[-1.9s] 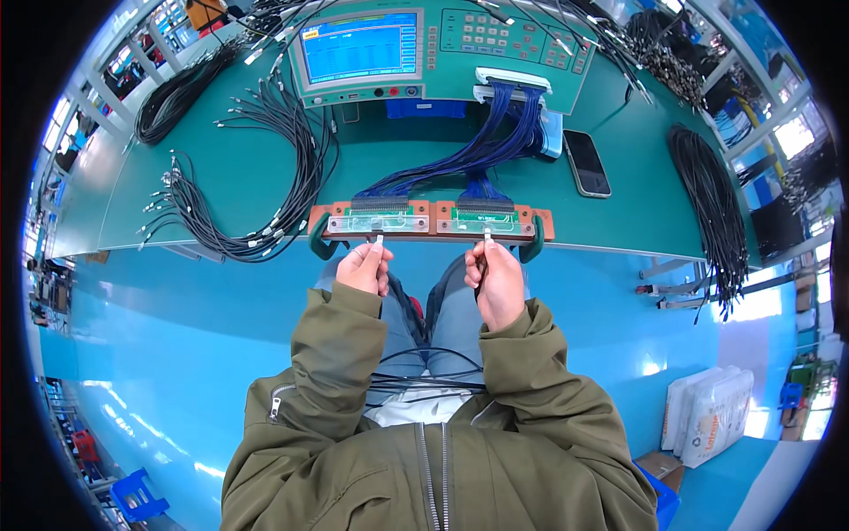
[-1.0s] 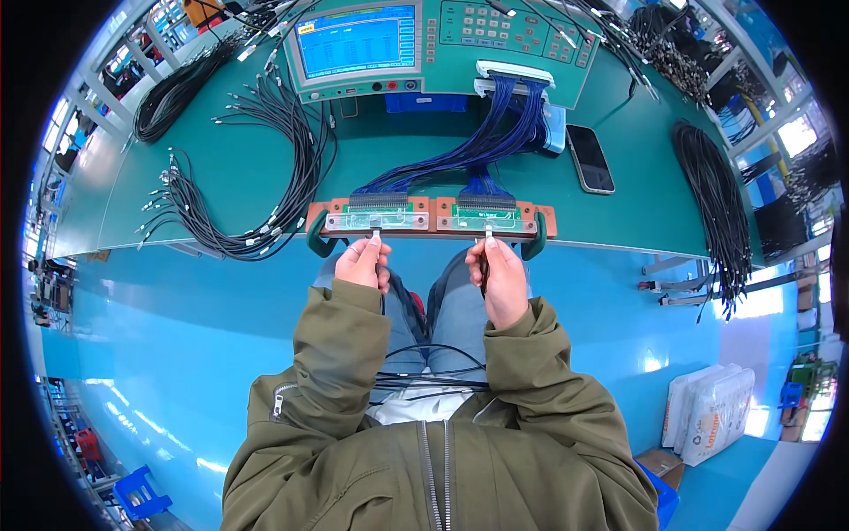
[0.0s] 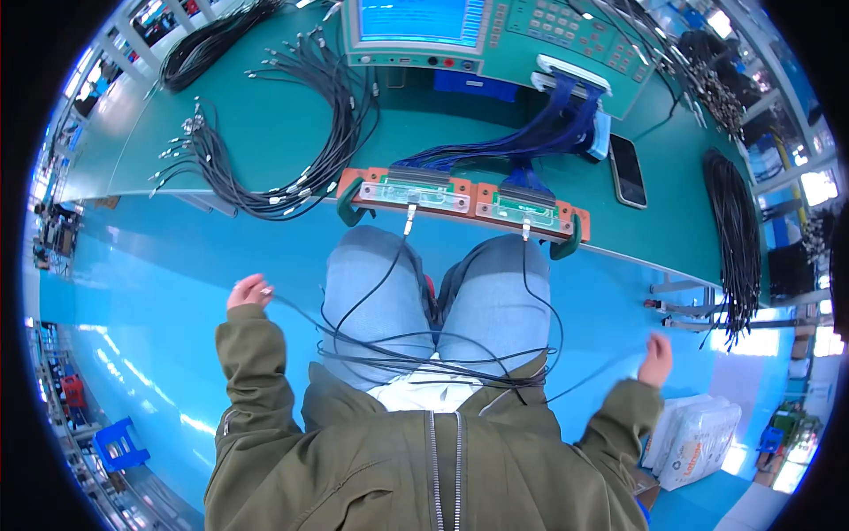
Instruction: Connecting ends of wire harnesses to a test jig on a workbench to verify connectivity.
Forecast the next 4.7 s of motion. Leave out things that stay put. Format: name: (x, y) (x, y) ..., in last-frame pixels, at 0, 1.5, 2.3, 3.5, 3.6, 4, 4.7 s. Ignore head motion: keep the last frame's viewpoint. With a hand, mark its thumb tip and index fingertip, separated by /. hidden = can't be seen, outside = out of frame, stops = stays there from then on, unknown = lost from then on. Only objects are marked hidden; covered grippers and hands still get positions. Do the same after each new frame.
black cable with white connectors: hidden (223, 411) (436, 393) (485, 374) (482, 375) (480, 375) (489, 378)
left hand: (259, 284)/(257, 276) (299, 379)/(299, 380) (149, 321)/(156, 312) (399, 207)/(413, 222) (404, 234)/(417, 250) (404, 235)/(423, 249) (402, 217)/(406, 232)
right hand: (651, 343)/(651, 336) (468, 186)/(434, 200) (712, 395)/(705, 380) (521, 241)/(510, 251) (523, 242)/(512, 250) (521, 239)/(509, 249) (523, 232)/(510, 240)

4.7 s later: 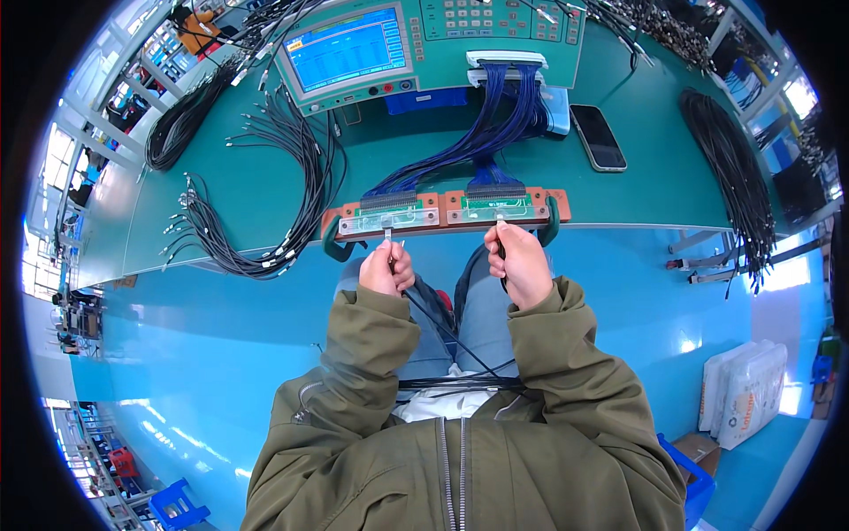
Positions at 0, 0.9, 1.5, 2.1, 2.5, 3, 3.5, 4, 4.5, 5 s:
black cable with white connectors: (494, 376) (527, 403) stops
black cable with white connectors: hidden hidden hidden hidden hidden hidden (290, 273) (286, 324) (364, 365) (455, 380)
left hand: (387, 241)/(394, 254) (252, 348)/(252, 343) (248, 295)/(280, 296) (265, 304)/(292, 308) (265, 297)/(292, 298) (270, 268)/(294, 272) (284, 272)/(293, 267) (318, 327)/(327, 328) (225, 336)/(221, 327) (208, 347)/(215, 359)
right hand: (503, 226)/(491, 237) (691, 308)/(693, 297) (749, 472)/(774, 462) unknown

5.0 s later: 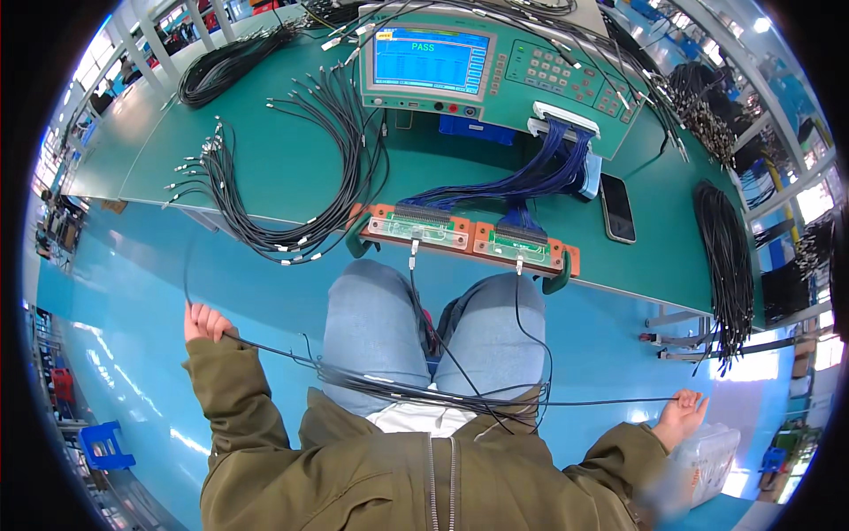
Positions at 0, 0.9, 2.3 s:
black cable with white connectors: (507, 429) (507, 429) (477, 401)
black cable with white connectors: (444, 397) (458, 413) (447, 398)
left hand: (191, 301)/(196, 316) (192, 319)/(206, 317) (413, 268)/(421, 280)
right hand: (699, 392)/(696, 393) (686, 409)/(685, 402) (521, 275)/(507, 281)

